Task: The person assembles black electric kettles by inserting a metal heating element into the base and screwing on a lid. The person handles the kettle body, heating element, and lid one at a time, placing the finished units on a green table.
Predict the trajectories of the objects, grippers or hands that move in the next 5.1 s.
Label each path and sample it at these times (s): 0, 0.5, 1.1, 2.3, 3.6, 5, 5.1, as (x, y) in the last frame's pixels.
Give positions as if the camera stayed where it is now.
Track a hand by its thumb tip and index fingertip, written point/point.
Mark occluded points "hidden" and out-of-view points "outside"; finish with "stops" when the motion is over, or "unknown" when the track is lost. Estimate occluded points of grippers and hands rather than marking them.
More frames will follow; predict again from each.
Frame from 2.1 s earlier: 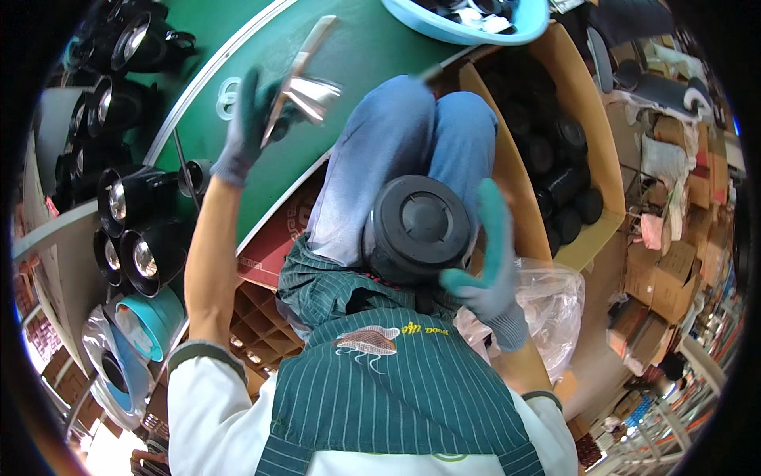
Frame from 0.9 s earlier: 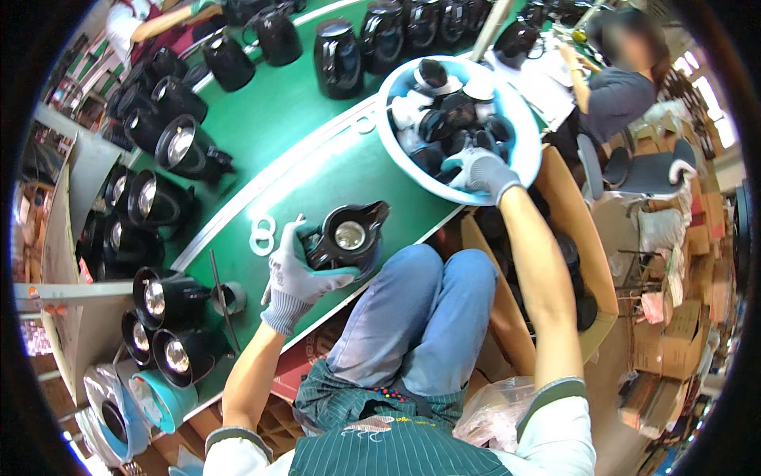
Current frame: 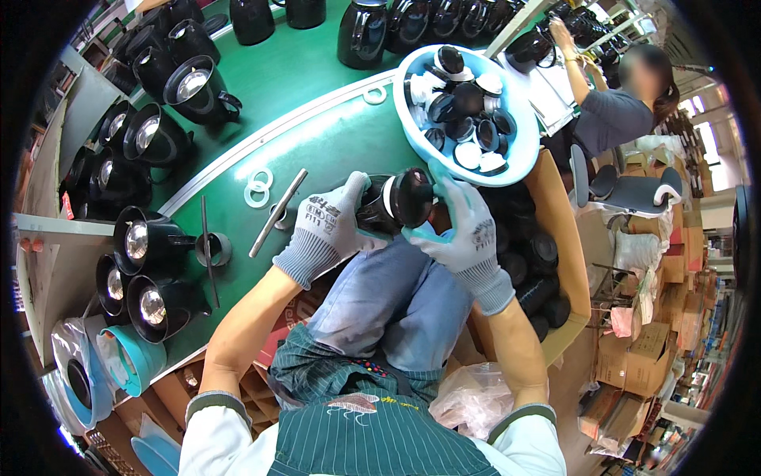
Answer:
black kettle body: (371, 205) (380, 209) (384, 210) (339, 51) stops
black kettle body: (200, 93) (200, 93) (200, 93) (200, 93) (325, 299) (383, 318) (383, 322)
black and white screw lid: (410, 198) (429, 212) (435, 213) (344, 15) stops
round black threaded base cap: hidden hidden hidden hidden (570, 334) (477, 350) (476, 352)
left hand: (381, 243)/(368, 182) (402, 246)/(397, 191) (404, 242)/(401, 190) (275, 72)/(252, 47) (340, 283)/(342, 250) (377, 326)/(397, 296) (377, 327)/(398, 297)
right hand: (413, 235)/(434, 174) (447, 240)/(430, 186) (430, 235)/(444, 185) (425, 261)/(404, 271) (447, 406)/(461, 386) (447, 407)/(480, 366) (449, 409)/(480, 368)

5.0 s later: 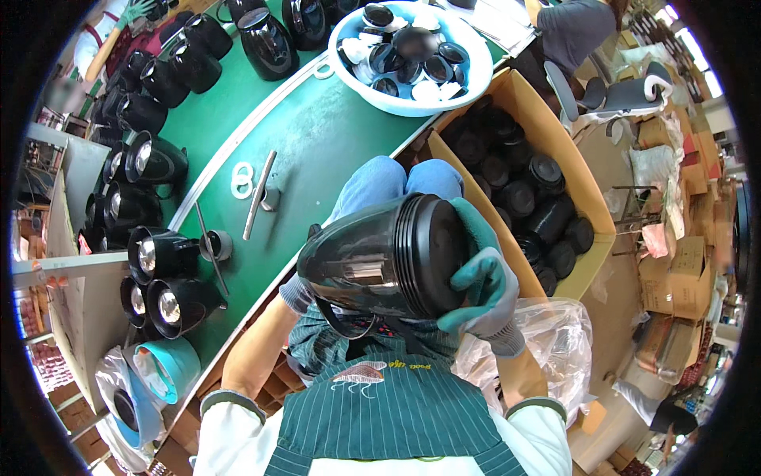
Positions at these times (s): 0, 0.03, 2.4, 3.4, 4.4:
black kettle body: (363, 259) (363, 263) (377, 241) (379, 262) (301, 156)
round black threaded base cap: (438, 256) (438, 259) (462, 237) (481, 285) hidden
left hand: (360, 270)/(377, 238) (360, 270)/(378, 239) (325, 232)/(332, 206) (328, 246)/(343, 223) (282, 145)/(285, 123)
right hand: (432, 336)/(461, 282) (434, 338)/(461, 284) (462, 239)/(447, 206) (448, 343)/(477, 227) (453, 113)/(457, 97)

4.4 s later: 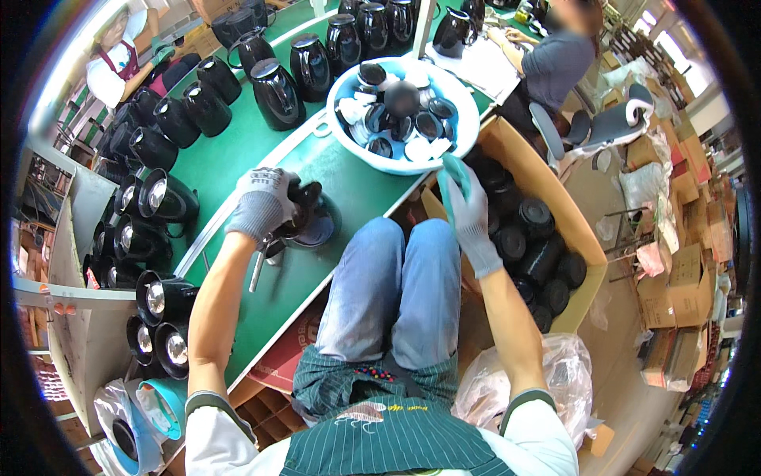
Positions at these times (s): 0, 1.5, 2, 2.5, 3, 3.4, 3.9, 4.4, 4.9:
black kettle body: (306, 217) (344, 213) (344, 212) (343, 204) (321, 188) (245, 119) (254, 117) stops
black kettle body: (168, 198) (168, 198) (168, 198) (168, 198) (168, 198) (168, 198) (167, 196) (256, 251) (391, 295)
black and white screw lid: hidden (378, 205) (378, 202) (365, 193) (359, 168) (228, 98) (238, 90) stops
left hand: (289, 207)/(292, 186) (363, 245)/(359, 189) (359, 244)/(356, 185) (350, 228)/(345, 174) (356, 213)/(343, 172) (244, 118)/(220, 117) (186, 204)/(170, 194) (219, 275)/(223, 241) (312, 323)/(305, 277)
right hand: (445, 176)/(448, 159) (403, 225)/(374, 183) (393, 223)/(387, 173) (385, 216)/(357, 169) (358, 181)/(373, 146) (364, 235)/(358, 206) (359, 250)/(353, 220) (323, 243)/(284, 192) (437, 337)/(448, 287)

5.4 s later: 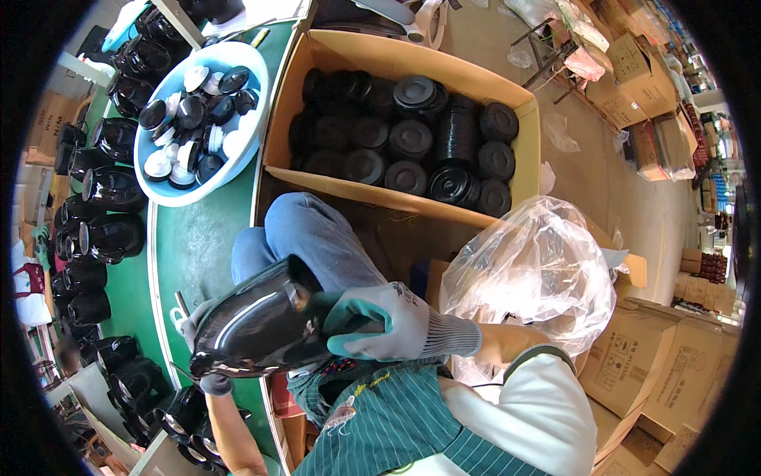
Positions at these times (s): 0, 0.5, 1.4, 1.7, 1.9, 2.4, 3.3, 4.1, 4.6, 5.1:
black kettle body: (264, 321) (262, 304) (262, 314) (239, 359) (238, 352) (242, 331) (245, 327) (233, 344) stops
round black threaded base cap: (449, 187) (458, 183) (227, 336) (215, 376) (209, 367) (218, 333) (305, 267) (242, 329) (250, 341) (238, 356)
left hand: (189, 318)/(211, 300) (232, 318)/(250, 299) (252, 318)/(262, 292) (255, 331)/(260, 302) (261, 328)/(265, 298) (244, 323)/(244, 310) (204, 336)/(190, 317) (220, 341)/(216, 322) (217, 340)/(208, 321) (208, 330)/(211, 314)
right hand: (339, 356)/(323, 321) (469, 181)/(482, 170) (311, 358)/(274, 317) (291, 397)/(252, 384) (292, 404)/(254, 400) (265, 375)/(239, 247) (295, 238)/(304, 216) (276, 331)/(239, 252) (286, 362)/(242, 272) (323, 406)/(212, 342)

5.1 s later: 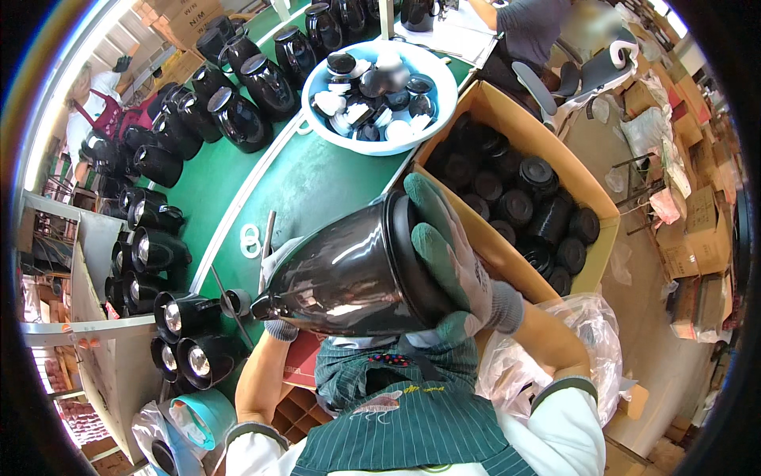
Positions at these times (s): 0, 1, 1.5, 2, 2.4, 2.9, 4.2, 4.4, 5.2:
steel T-handle socket wrench: (268, 240) (268, 240) (268, 240) (342, 231) (394, 272) (388, 293) (391, 299) (388, 300) (266, 241)
black kettle body: (347, 271) (488, 261) (434, 290) (402, 308) (395, 323) (395, 323) (395, 323) (395, 323) (405, 314)
round black threaded base cap: (419, 259) (435, 260) (441, 260) (395, 288) (392, 314) (392, 314) (392, 314) (392, 314) (403, 295)
left hand: (297, 255)/(309, 245) (404, 331)/(404, 234) (337, 301)/(332, 278) (336, 263)/(331, 223) (396, 306)/(370, 260) (357, 270)/(362, 236) (462, 228)/(480, 262) (464, 222)/(482, 266) (276, 253)/(263, 248)
right hand: (452, 339)/(423, 231) (496, 237)/(456, 206) (447, 293)/(424, 234) (459, 267)/(419, 216) (421, 221)/(388, 208) (449, 254)/(409, 257) (361, 396)/(385, 380) (345, 387)/(374, 373) (407, 342)/(403, 296)

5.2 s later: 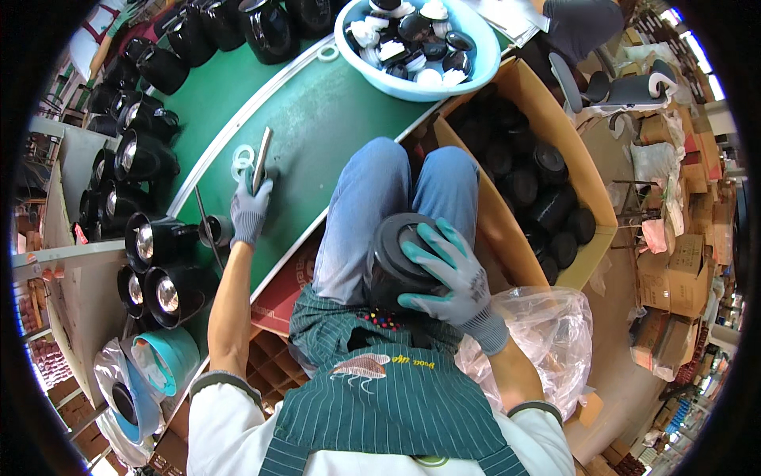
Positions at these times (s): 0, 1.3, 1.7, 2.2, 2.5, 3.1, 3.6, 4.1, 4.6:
black kettle body: (404, 269) (326, 130) (332, 137) (327, 133) (321, 132) (290, 93) (217, 52) (197, 75) (197, 75)
black and white screw lid: hidden (298, 40) (320, 81) (323, 92) (301, 90) (307, 67) (193, 25) (165, 59) (165, 59)
left hand: (269, 182)/(254, 175) (337, 170)/(321, 160) (351, 177)/(342, 160) (344, 176)/(333, 161) (341, 174)/(332, 158) (334, 156)/(333, 142) (240, 52)/(235, 64) (258, 188)/(228, 169) (267, 308)/(237, 294)
right hand: (407, 299)/(413, 248) (373, 93)/(351, 80) (388, 135)/(379, 94) (398, 142)/(376, 91) (379, 138)/(372, 80) (373, 79)/(380, 116) (365, 140)/(355, 161) (321, 168)/(318, 175) (170, 245)/(156, 242)

